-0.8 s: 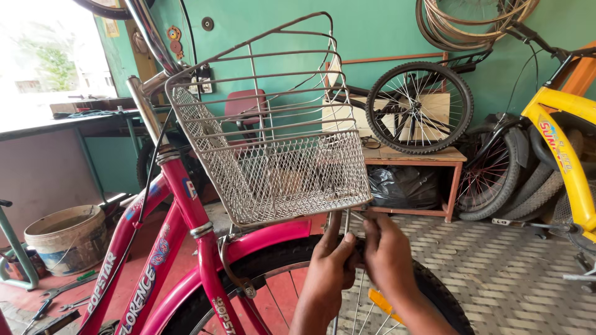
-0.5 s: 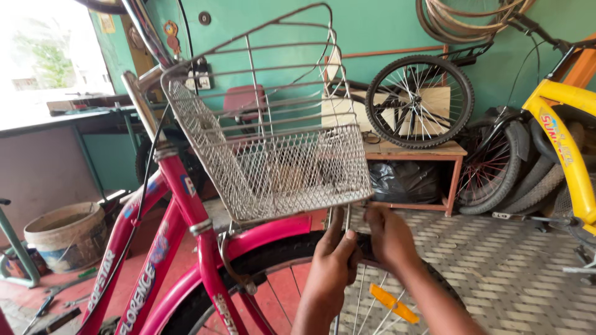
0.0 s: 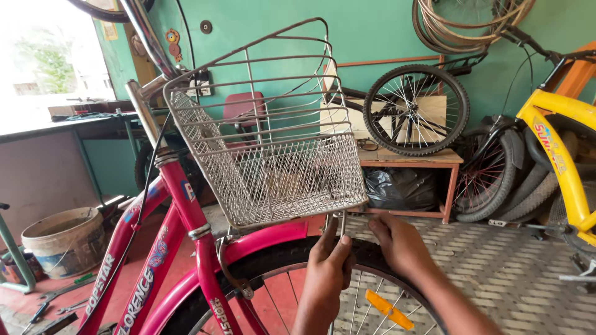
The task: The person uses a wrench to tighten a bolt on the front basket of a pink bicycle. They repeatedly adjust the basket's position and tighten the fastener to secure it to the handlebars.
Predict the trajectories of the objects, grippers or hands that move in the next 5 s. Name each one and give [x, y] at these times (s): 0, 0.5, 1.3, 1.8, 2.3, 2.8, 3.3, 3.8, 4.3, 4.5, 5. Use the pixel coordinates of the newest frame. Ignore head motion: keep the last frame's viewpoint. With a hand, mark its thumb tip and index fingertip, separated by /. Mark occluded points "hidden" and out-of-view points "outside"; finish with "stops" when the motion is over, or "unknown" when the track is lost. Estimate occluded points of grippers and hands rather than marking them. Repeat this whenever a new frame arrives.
small metal wrench: [361, 215] [352, 218] [357, 212] [361, 213] [354, 219] [351, 218] [352, 216] [358, 211] [359, 215] [350, 227] [347, 225]
left hand: [349, 238]/[339, 218] [347, 236]/[335, 211] [349, 239]/[355, 224] [352, 239]/[353, 223] [350, 235]/[344, 215] [342, 228]/[342, 211] [346, 233]/[341, 211] [359, 243]/[350, 219] [352, 241]/[344, 219] [348, 240]/[337, 215] [345, 239]/[338, 217]
right hand: [372, 222]/[375, 223] [356, 223]/[362, 228] [366, 215]/[367, 218] [373, 218]/[376, 216] [358, 224]/[362, 225] [359, 227]/[355, 213] [359, 223]/[355, 212] [373, 207]/[366, 214] [377, 222]/[373, 216] [359, 232]/[356, 223] [355, 237]/[352, 217]

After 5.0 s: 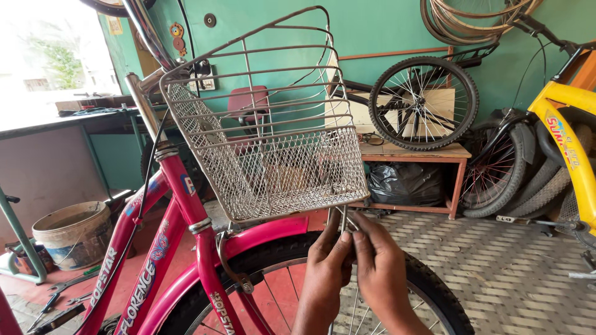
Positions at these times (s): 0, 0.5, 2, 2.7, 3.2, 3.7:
small metal wrench: [349, 221] [360, 215] [358, 207] [366, 207] [347, 207] [349, 206]
left hand: [348, 235]/[340, 212] [349, 232]/[347, 211] [346, 253]/[354, 271] [346, 252]/[354, 269] [343, 251]/[353, 265] [343, 250]/[353, 264]
right hand: [358, 233]/[355, 212] [373, 223]/[364, 211] [365, 205]/[367, 205] [378, 212]/[386, 216] [359, 214]/[365, 224] [359, 208]/[371, 218]

